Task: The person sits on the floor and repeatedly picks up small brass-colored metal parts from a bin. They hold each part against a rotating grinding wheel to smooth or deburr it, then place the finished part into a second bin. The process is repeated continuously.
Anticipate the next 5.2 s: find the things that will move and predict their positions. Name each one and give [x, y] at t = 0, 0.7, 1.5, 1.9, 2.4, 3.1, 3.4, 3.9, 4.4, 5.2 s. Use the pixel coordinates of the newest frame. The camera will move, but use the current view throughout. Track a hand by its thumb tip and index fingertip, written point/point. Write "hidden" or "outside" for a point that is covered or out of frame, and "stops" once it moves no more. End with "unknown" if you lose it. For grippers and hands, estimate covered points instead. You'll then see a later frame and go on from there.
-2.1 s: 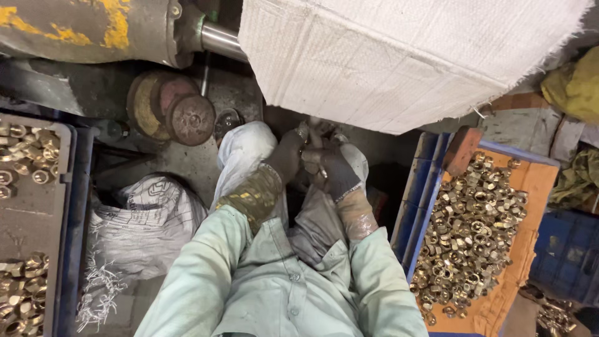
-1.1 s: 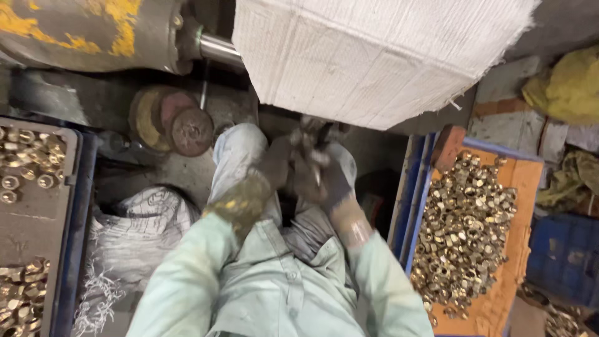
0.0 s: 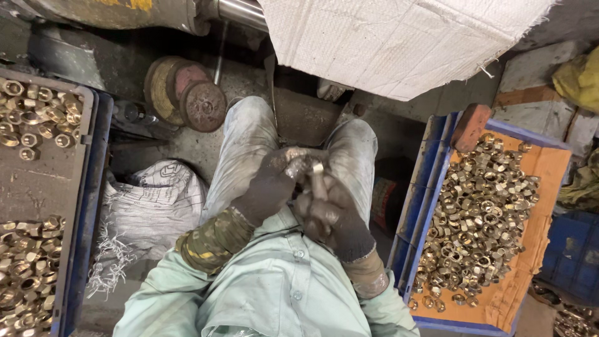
brown handheld holder rod: [319, 188] [322, 122] [319, 182] [311, 197] [293, 194] [200, 193] [172, 199] [184, 188] [212, 173] [272, 187]
brass cap nut: [317, 168] [318, 108] [314, 161] [305, 173] [281, 174] [177, 188] [147, 196] hidden hidden hidden
handful of brass nuts: hidden hidden [296, 176] hidden hidden hidden [145, 231] [71, 235] hidden hidden
handful of brass nuts: hidden hidden hidden hidden hidden hidden hidden hidden outside [197, 180]
left hand: [304, 164]/[319, 161] [308, 108]/[316, 122] [302, 158]/[319, 153] [289, 170]/[305, 150] [266, 186]/[275, 142] [176, 204]/[186, 169] [149, 210]/[156, 174] [60, 219]/[46, 203] outside [207, 169]/[212, 134]
right hand: [311, 208]/[308, 175] [323, 128]/[311, 122] [311, 198]/[308, 199] [308, 208]/[294, 184] [292, 218]/[296, 221] [212, 211]/[204, 211] [195, 218]/[185, 221] [198, 212]/[192, 199] [221, 196]/[214, 187] [269, 219]/[263, 200]

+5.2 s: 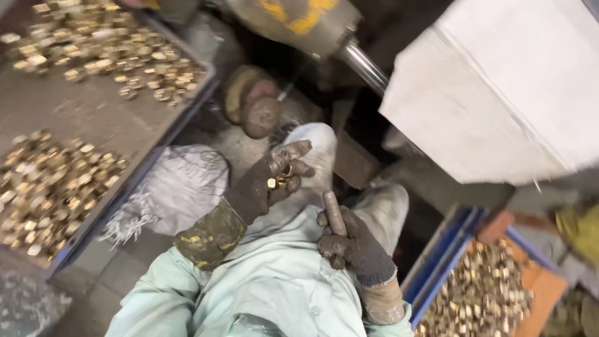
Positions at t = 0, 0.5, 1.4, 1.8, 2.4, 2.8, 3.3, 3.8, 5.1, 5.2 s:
brown handheld holder rod: [335, 215] [355, 231] [368, 237] [361, 253] [352, 252] [353, 242] [346, 237] [346, 239] [380, 224] [377, 221]
reddish polishing compound bar: [496, 227] [496, 227] [496, 227] [496, 227] [494, 232] [426, 224] [377, 179] [418, 206] [502, 230] [502, 230]
brass cap nut: hidden [340, 217] [368, 213] [372, 236] [361, 225] [355, 219] [351, 214] [350, 215] [386, 206] [382, 201]
handful of brass nuts: [277, 182] [329, 216] [354, 216] [344, 233] [338, 236] [336, 223] [332, 215] [331, 216] [346, 183] [351, 184]
left hand: [293, 176]/[305, 150] [351, 227]/[374, 199] [379, 204]/[393, 195] [368, 236]/[380, 232] [363, 235]/[370, 239] [358, 223]/[367, 224] [349, 208]/[360, 207] [351, 209]/[359, 209] [363, 181]/[370, 157] [358, 170]/[374, 159]
right hand: [323, 242]/[321, 222] [342, 253]/[345, 234] [350, 244]/[356, 237] [371, 266]/[372, 252] [487, 230]/[498, 233] [423, 225]/[422, 202] [377, 177]/[368, 166] [425, 207]/[414, 190] [373, 236]/[373, 213] [372, 235]/[371, 210]

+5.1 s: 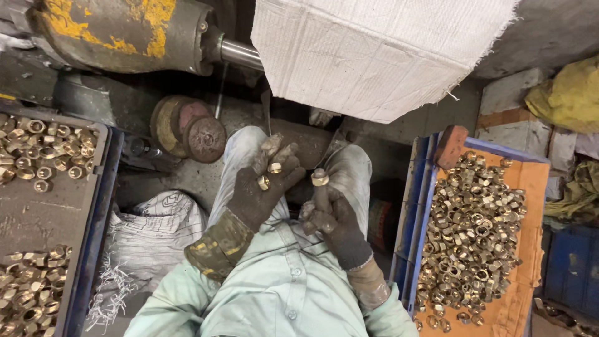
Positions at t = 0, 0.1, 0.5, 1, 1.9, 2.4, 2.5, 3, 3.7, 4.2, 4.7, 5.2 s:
brown handheld holder rod: [322, 198] [317, 196] [321, 198] [320, 192] [306, 142] [310, 146] [309, 146] [308, 139] [309, 147] stops
handful of brass nuts: [269, 176] [273, 175] [271, 173] [287, 175] hidden hidden hidden hidden hidden hidden hidden hidden
left hand: [282, 167]/[283, 140] [270, 160]/[286, 141] [290, 170]/[296, 147] [290, 147]/[315, 156] [299, 132]/[305, 142] [304, 145]/[310, 149] [304, 143]/[312, 148] [299, 130]/[307, 139] [300, 132]/[307, 143] [306, 134]/[302, 149] [301, 134]/[303, 146] [300, 131]/[308, 143]
right hand: [316, 213]/[314, 189] [314, 213]/[311, 188] [316, 214]/[313, 187] [318, 208]/[307, 187] [300, 147]/[297, 137] [301, 147]/[301, 140] [300, 145]/[298, 139] [302, 144]/[298, 140] [301, 153]/[298, 150] [309, 149]/[305, 145] [310, 148]/[305, 146] [302, 155]/[301, 153]

